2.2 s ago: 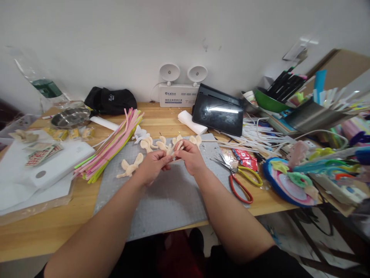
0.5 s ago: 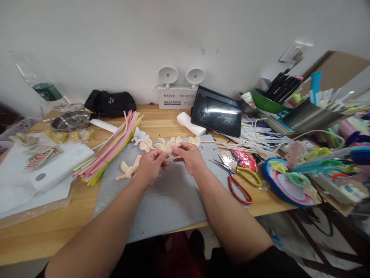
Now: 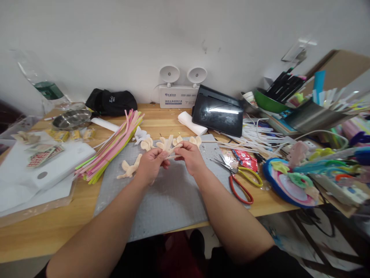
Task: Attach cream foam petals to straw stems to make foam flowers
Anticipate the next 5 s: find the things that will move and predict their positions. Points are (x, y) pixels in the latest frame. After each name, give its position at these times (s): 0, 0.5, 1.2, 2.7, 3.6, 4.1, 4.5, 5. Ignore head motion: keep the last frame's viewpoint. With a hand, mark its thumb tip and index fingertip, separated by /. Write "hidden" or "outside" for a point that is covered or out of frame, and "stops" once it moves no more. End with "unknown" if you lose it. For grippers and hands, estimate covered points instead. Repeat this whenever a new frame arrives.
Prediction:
cream pipe-cleaner petal: (169, 147) (164, 148) (170, 152) (164, 158) (162, 150) (164, 152) (167, 159) (168, 160)
left hand: (168, 153)/(167, 159) (168, 152)/(167, 157) (170, 154)/(172, 159) (167, 159)/(165, 163) (156, 145)/(158, 153) (165, 156)/(166, 159) (169, 161)/(168, 166) (170, 161)/(169, 168)
right hand: (175, 150)/(177, 151) (171, 151)/(172, 152) (170, 152)/(170, 152) (167, 160)/(165, 160) (169, 154)/(170, 157) (171, 157)/(173, 160) (169, 160)/(165, 160) (170, 161)/(167, 158)

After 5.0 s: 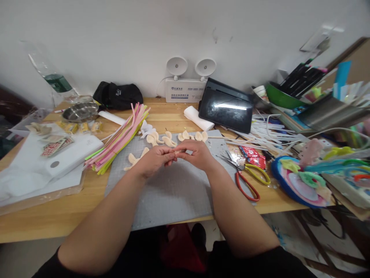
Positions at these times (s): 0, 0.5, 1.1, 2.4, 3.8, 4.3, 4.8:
cream pipe-cleaner petal: (174, 153) (175, 150) (170, 145) (180, 162) hidden hidden hidden
left hand: (176, 154)/(175, 161) (174, 153)/(173, 160) (169, 144)/(170, 151) (174, 163)/(173, 169) (178, 196)/(179, 204) (180, 198)/(181, 202) (176, 178)/(174, 187)
right hand: (176, 154)/(174, 151) (182, 147)/(180, 149) (175, 148)/(176, 151) (179, 158)/(179, 160) (186, 198)/(179, 199) (186, 188)/(186, 191) (182, 180)/(178, 180)

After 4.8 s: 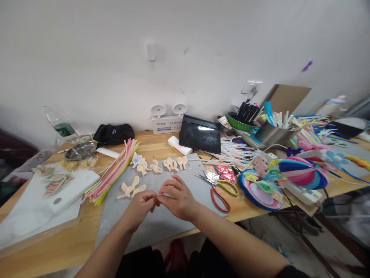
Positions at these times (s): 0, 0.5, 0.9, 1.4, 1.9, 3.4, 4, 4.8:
cream pipe-cleaner petal: hidden hidden (161, 169) (164, 191) (163, 190) (163, 175) (166, 180) (163, 215)
left hand: (158, 200)/(157, 208) (154, 192)/(154, 198) (158, 176)/(157, 171) (165, 191)/(166, 199) (163, 195)/(167, 201) (161, 180)/(163, 187) (164, 184)/(167, 191) (165, 218)/(166, 227)
right hand: (162, 201)/(159, 201) (157, 190)/(159, 190) (168, 175)/(169, 175) (164, 182)/(164, 185) (160, 179)/(166, 189) (165, 167)/(167, 174) (171, 168)/(169, 178) (159, 206)/(163, 219)

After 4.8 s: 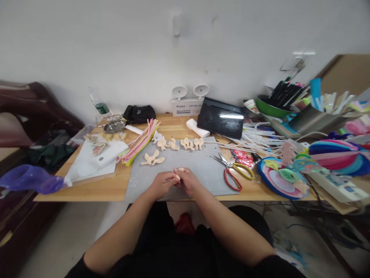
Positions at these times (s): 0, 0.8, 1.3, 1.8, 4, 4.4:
cream pipe-cleaner petal: (177, 177) (173, 184) (176, 189) (175, 186) hidden hidden
cluster of cream petals: (152, 159) (152, 159) (152, 159) (152, 159) (152, 159) (168, 160)
left hand: (179, 179)/(179, 186) (169, 189)/(171, 193) (175, 197)/(174, 200) (176, 193)/(177, 194) (167, 171)/(170, 161) (164, 165)/(168, 162)
right hand: (175, 169)/(177, 180) (173, 171)/(177, 182) (174, 177)/(179, 187) (174, 174)/(177, 185) (156, 170)/(154, 160) (171, 175)/(171, 162)

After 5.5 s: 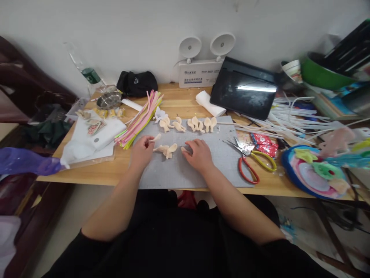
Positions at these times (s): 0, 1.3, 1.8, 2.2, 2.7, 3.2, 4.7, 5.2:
cluster of cream petals: (167, 151) (161, 147) (162, 146) (162, 146) (163, 149) (161, 149) (157, 143) (162, 144)
left hand: (154, 142)/(154, 140) (147, 148)/(150, 146) (150, 148)/(150, 148) (151, 149)/(151, 142) (149, 145)/(151, 141) (156, 153)/(152, 153) (152, 148)/(154, 146) (155, 153)/(155, 150)
right hand: (185, 151)/(186, 144) (169, 155)/(167, 143) (170, 146)/(166, 146) (164, 146)/(162, 144) (160, 146)/(158, 145) (166, 131)/(168, 133) (166, 138)/(167, 140) (170, 144)/(171, 142)

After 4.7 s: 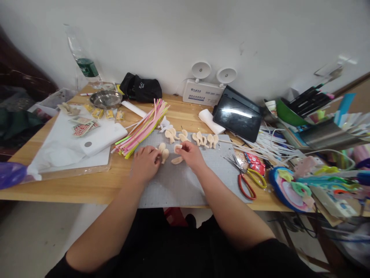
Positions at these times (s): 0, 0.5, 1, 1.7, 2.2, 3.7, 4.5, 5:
cream pipe-cleaner petal: (161, 148) (162, 153) (161, 152) (152, 155) (158, 150) (150, 149) stops
bundle of pink and yellow pipe cleaners: (143, 129) (143, 129) (143, 129) (143, 129) (143, 129) (145, 125) (138, 122) (141, 124)
left hand: (159, 159)/(161, 157) (163, 165)/(163, 161) (164, 163)/(162, 158) (151, 163)/(152, 162) (166, 168)/(164, 156) (152, 134)/(145, 124) (141, 128)/(135, 122) (141, 130)/(137, 124)
right hand: (177, 150)/(176, 151) (178, 156)/(178, 154) (179, 152)/(180, 153) (175, 165)/(173, 158) (177, 163)/(172, 158) (188, 156)/(184, 154) (184, 157)/(180, 155) (164, 157)/(161, 145)

